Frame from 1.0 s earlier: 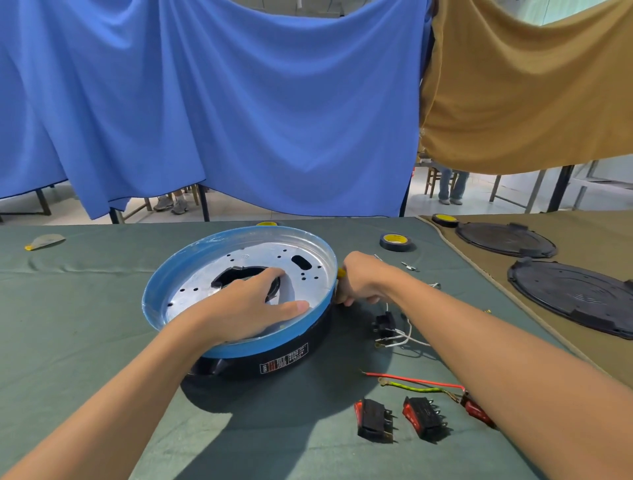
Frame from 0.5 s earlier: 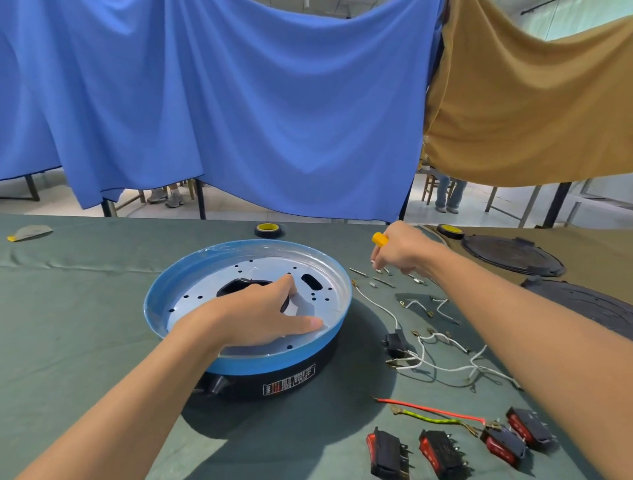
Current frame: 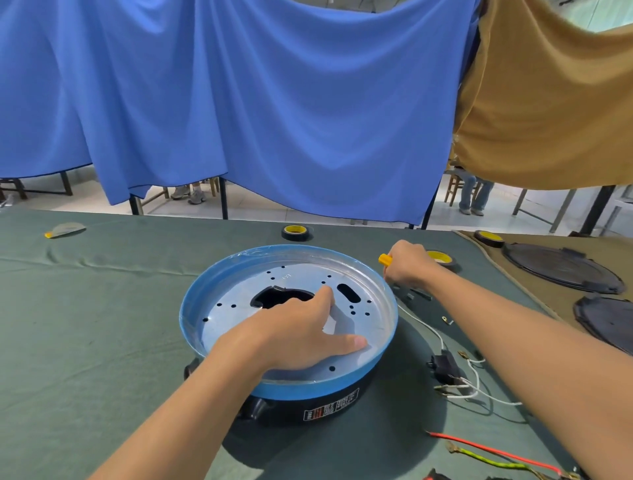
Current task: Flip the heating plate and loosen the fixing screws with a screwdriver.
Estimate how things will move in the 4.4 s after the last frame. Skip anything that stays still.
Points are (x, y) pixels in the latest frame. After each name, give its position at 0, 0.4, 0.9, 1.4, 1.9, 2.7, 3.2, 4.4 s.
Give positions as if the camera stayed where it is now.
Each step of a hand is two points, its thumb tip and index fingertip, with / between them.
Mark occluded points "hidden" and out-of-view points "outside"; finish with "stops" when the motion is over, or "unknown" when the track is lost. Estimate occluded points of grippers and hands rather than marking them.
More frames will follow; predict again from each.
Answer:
round blue-rimmed metal plate: (289, 315) (288, 315) (289, 314) (291, 315) (342, 224) (362, 238) (324, 241) (307, 275)
black plastic ring housing: (292, 406) (292, 406) (292, 406) (292, 406) (292, 406) (288, 396) (283, 400) (277, 407)
yellow-handled screwdriver: (388, 261) (395, 259) (393, 255) (393, 281) (445, 260) (451, 273) (405, 267) (397, 324)
left hand: (365, 339)/(333, 311) (365, 339)/(335, 310) (364, 337)/(333, 312) (319, 277)/(303, 269) (258, 214)/(257, 228) (406, 393)/(346, 397) (285, 294)/(259, 317) (296, 298)/(299, 287)
right hand: (387, 281)/(394, 275) (385, 284)/(397, 275) (388, 269)/(399, 270) (380, 310)/(394, 307) (421, 249)/(417, 246) (439, 254)/(425, 251) (396, 250)/(380, 248) (393, 299)/(393, 302)

